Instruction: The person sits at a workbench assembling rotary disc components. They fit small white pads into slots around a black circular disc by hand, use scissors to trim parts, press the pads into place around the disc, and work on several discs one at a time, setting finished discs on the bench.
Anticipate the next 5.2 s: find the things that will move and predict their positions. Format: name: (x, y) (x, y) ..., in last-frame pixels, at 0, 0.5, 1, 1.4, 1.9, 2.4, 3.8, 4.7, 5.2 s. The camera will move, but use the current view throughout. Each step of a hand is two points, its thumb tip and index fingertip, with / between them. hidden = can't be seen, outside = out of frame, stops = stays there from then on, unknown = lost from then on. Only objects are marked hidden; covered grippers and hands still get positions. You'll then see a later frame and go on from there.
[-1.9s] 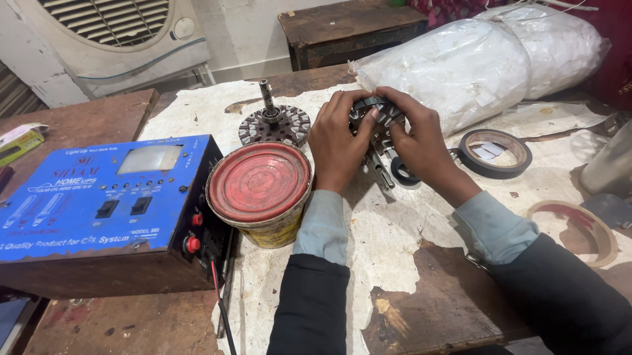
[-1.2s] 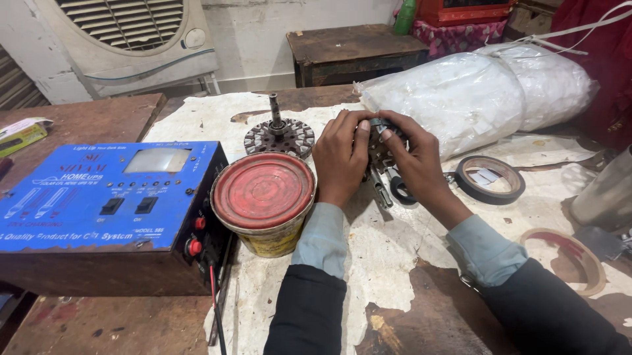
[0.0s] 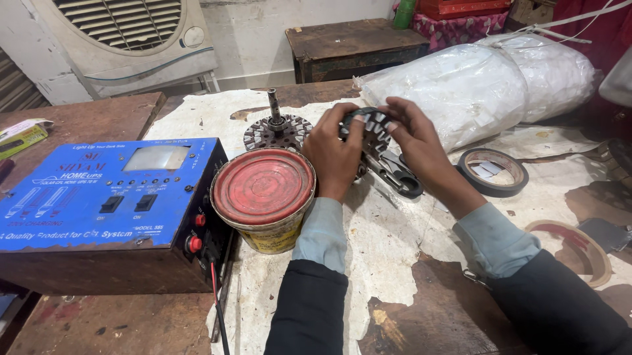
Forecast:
black slotted disc with metal shaft: (363, 138) (377, 138) (377, 136) (373, 140) (365, 142) (361, 141) (358, 139) (365, 139) (364, 137)
large black-handled scissors: (393, 163) (393, 163) (430, 171) (443, 160) (432, 160) (451, 168) (421, 158) (425, 167) (417, 149)
left hand: (358, 114)/(356, 108) (371, 114)/(365, 109) (363, 116)/(365, 108) (358, 119)/(357, 114) (352, 119)/(353, 113) (347, 116)/(343, 106) (352, 114)/(343, 110) (359, 118)/(350, 113) (357, 114)/(349, 109)
right hand: (387, 123)/(383, 95) (394, 170)/(404, 158) (403, 163)/(430, 171) (410, 139)/(422, 156) (401, 124)/(399, 141) (389, 129)/(405, 154) (377, 125)/(390, 153) (377, 128)/(395, 157) (373, 143)/(386, 119)

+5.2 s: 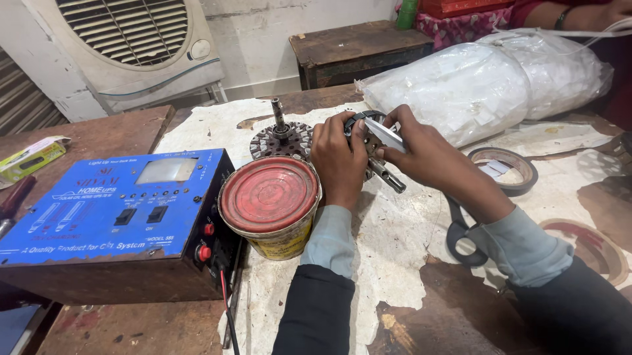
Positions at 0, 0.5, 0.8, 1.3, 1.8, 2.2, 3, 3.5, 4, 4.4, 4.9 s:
black slotted disc with metal shaft: (368, 146) (367, 144) (366, 143) (360, 144) (367, 143) (370, 144) (368, 143) (365, 144) (363, 143) (363, 145) (356, 141)
large black-handled scissors: (431, 170) (448, 163) (435, 174) (428, 177) (432, 176) (432, 182) (470, 203) stops
left hand: (360, 123)/(351, 118) (357, 120)/(349, 114) (351, 122)/(346, 114) (341, 120)/(341, 113) (351, 125)/(349, 114) (352, 124)/(351, 114) (362, 119)/(355, 115) (366, 125)/(354, 119) (354, 119)/(354, 114) (340, 116)/(350, 113) (327, 112)/(331, 116)
right hand: (379, 152)/(391, 127) (387, 142)/(378, 117) (378, 142)/(374, 119) (377, 147)/(377, 131) (378, 142)/(383, 128) (386, 148)/(388, 144) (415, 143)/(414, 121) (377, 126)/(362, 113) (370, 130)/(362, 112) (368, 124)/(361, 119) (359, 144)/(379, 87)

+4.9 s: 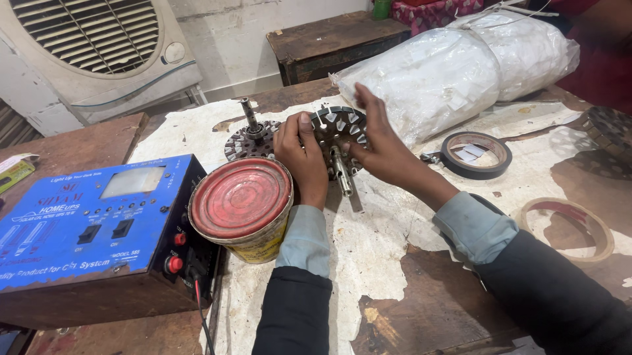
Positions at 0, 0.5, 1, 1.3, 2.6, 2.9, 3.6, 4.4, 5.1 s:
left hand: (303, 114)/(308, 117) (282, 124)/(292, 121) (279, 123)/(289, 122) (297, 118)/(306, 116) (301, 125)/(308, 109) (317, 126)/(310, 111) (322, 131)/(320, 107) (294, 114)/(293, 118) (299, 122)/(301, 106)
right hand: (341, 144)/(355, 83) (337, 161)/(355, 102) (337, 158)/(350, 125) (346, 156)/(366, 97) (346, 138)/(340, 107) (346, 140)/(340, 108) (345, 152)/(343, 110) (355, 140)/(358, 103) (359, 128)/(363, 107)

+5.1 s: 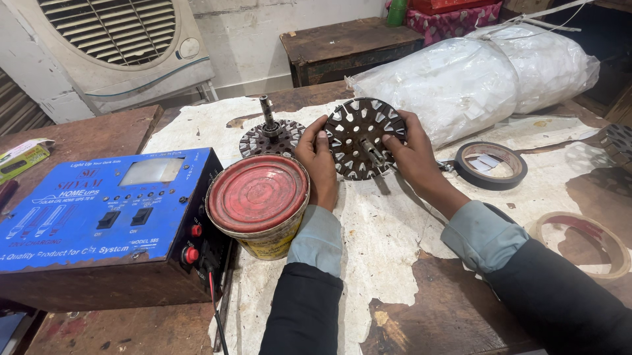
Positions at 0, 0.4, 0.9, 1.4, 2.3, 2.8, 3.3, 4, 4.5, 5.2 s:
small white pad: hidden hidden hidden hidden hidden (406, 109) (377, 128) (376, 127) (374, 127) (366, 133)
left hand: (324, 124)/(327, 108) (329, 125)/(324, 110) (327, 127)/(325, 113) (326, 135)/(329, 113) (327, 142)/(319, 116) (351, 142)/(354, 118) (358, 131)/(366, 118) (369, 139)/(372, 116) (371, 136)/(373, 114) (368, 130)/(363, 123)
right hand: (384, 133)/(388, 113) (388, 121)/(381, 111) (440, 97)/(425, 94) (391, 158)/(392, 154) (395, 144)/(396, 148) (408, 104)/(399, 94) (383, 123)/(375, 114) (382, 128)/(377, 124) (382, 127)/(380, 122) (375, 135)/(371, 126)

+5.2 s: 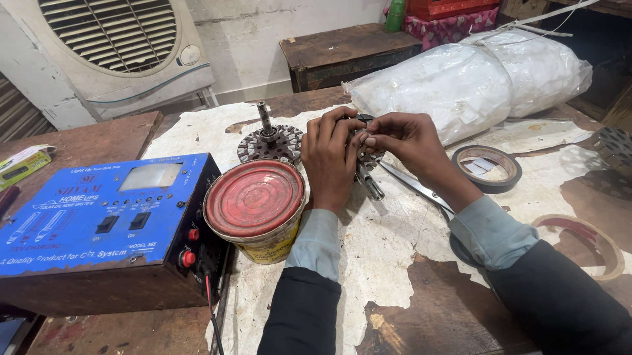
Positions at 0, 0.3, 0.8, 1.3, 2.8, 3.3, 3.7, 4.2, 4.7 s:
left hand: (363, 133)/(359, 127) (356, 129)/(351, 107) (349, 135)/(344, 109) (355, 136)/(349, 110) (357, 134)/(349, 115) (361, 139)/(343, 111) (353, 134)/(335, 113) (345, 127)/(345, 113) (345, 133)/(340, 116)
right hand: (370, 139)/(366, 130) (367, 140)/(366, 136) (366, 136)/(367, 136) (364, 139)/(364, 140) (363, 134)/(366, 124) (366, 135)/(373, 110) (399, 152)/(379, 125) (377, 164)/(385, 162) (385, 110)/(381, 103)

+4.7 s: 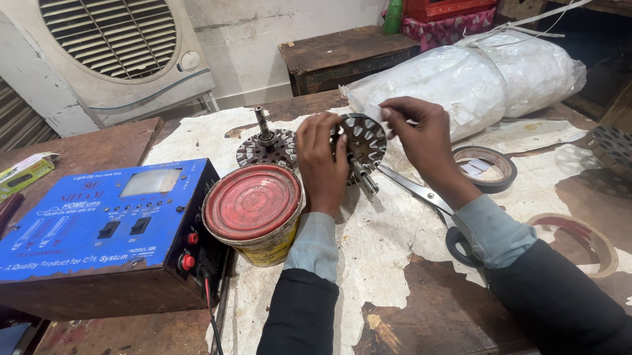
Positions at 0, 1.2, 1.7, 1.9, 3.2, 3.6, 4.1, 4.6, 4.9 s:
black slotted disc with metal shaft: (355, 147) (359, 148) (362, 148) (361, 148) (365, 149) (359, 148) (355, 149) (337, 150) (330, 150)
small white pad: (374, 113) (357, 134) (362, 134) (360, 135) (364, 140) (359, 140) hidden hidden hidden
left hand: (344, 137)/(339, 120) (353, 138)/(356, 130) (355, 137)/(343, 121) (354, 137)/(344, 120) (361, 140)/(349, 125) (358, 141)/(345, 124) (360, 136)/(336, 126) (331, 132)/(309, 131) (314, 129)/(297, 132)
right hand: (383, 113)/(378, 106) (364, 134)/(363, 125) (370, 132)/(368, 127) (368, 136)/(367, 129) (373, 132)/(381, 133) (360, 135)/(373, 133) (407, 103)/(409, 103) (386, 160)/(373, 132) (380, 165)/(362, 145)

